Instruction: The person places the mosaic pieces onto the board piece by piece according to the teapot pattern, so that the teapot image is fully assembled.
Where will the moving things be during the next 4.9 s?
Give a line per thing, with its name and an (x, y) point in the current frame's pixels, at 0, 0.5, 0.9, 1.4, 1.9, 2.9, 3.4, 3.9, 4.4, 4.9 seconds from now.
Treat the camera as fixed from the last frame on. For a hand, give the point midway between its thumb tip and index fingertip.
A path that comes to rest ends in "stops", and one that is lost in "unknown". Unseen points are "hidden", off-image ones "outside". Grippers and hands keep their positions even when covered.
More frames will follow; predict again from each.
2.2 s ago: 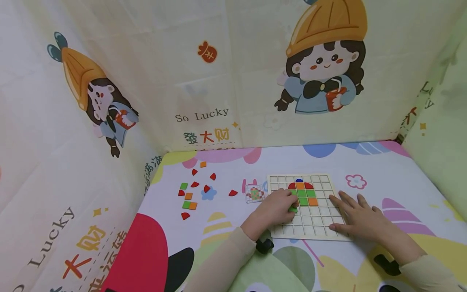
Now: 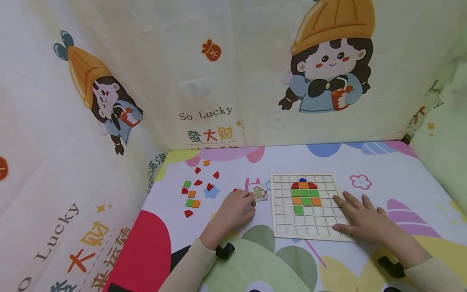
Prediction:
orange square tile: (196, 204) (196, 204) (196, 204) (198, 204) (214, 204) (259, 205) (283, 202) (302, 209) (309, 211) (310, 211)
green square tile: (190, 203) (190, 203) (190, 203) (192, 202) (208, 203) (227, 205) (236, 207) stops
left hand: (253, 210) (215, 206) (193, 206) (196, 209) (212, 209) (257, 207) (281, 205) (300, 212) (307, 214) (306, 217)

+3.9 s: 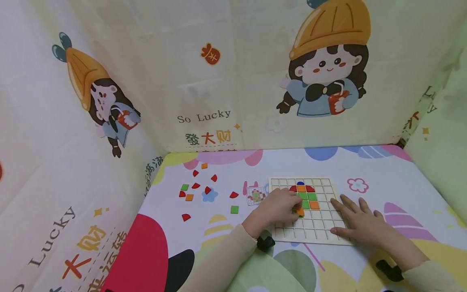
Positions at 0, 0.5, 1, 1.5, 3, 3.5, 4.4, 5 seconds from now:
green square tile: (234, 209) (234, 209) (234, 209) (234, 209) (236, 210) (235, 210) (258, 211) (285, 212)
left hand: (298, 215) (305, 217) (304, 219) (299, 218) (238, 213) (236, 214) (259, 215) (288, 215)

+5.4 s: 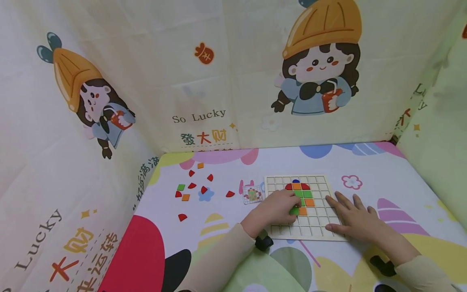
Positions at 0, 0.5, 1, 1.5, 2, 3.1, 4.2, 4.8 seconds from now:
green square tile: (294, 211) (311, 211) stops
teapot pattern card: (252, 194) (252, 194) (252, 194) (252, 194) (252, 194) (245, 188) stops
left hand: (297, 215) (313, 214) (314, 215) (317, 216) (309, 212) (254, 208) (191, 200) (189, 206)

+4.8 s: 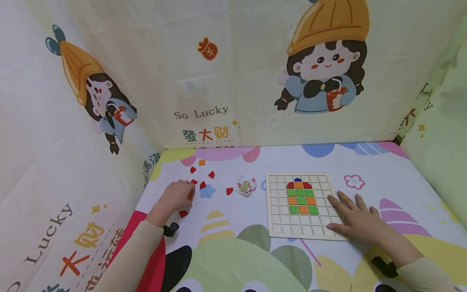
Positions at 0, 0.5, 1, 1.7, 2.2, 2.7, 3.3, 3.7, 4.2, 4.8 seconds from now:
orange square tile: (190, 195) (203, 196) (219, 198) (254, 202) (283, 214) (295, 218) stops
left hand: (190, 203) (203, 201) (220, 204) (256, 204) (286, 215) (297, 218) (299, 223) (272, 202) (248, 192) (247, 188)

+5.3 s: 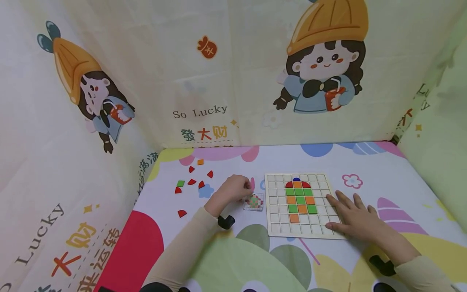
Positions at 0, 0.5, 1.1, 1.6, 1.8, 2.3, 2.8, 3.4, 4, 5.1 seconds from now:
green square tile: (180, 183) (180, 183) (182, 183) (181, 181) (181, 182) (192, 184) (209, 186) (239, 190) (279, 209) (308, 217)
left hand: (251, 193) (219, 184) (184, 186) (181, 187) (180, 187) (191, 188) (209, 186) (239, 193) (283, 212) (310, 218)

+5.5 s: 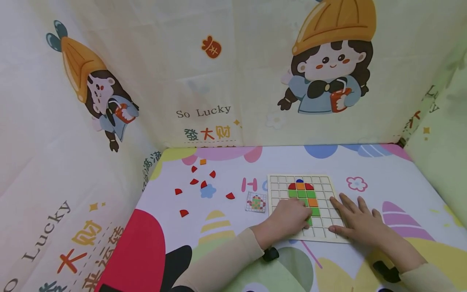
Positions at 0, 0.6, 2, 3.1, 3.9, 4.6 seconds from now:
orange square tile: (203, 161) (203, 161) hidden (206, 163) (215, 166) (246, 175)
left hand: (310, 228) (297, 210) (217, 169) (207, 170) (216, 167) (247, 174)

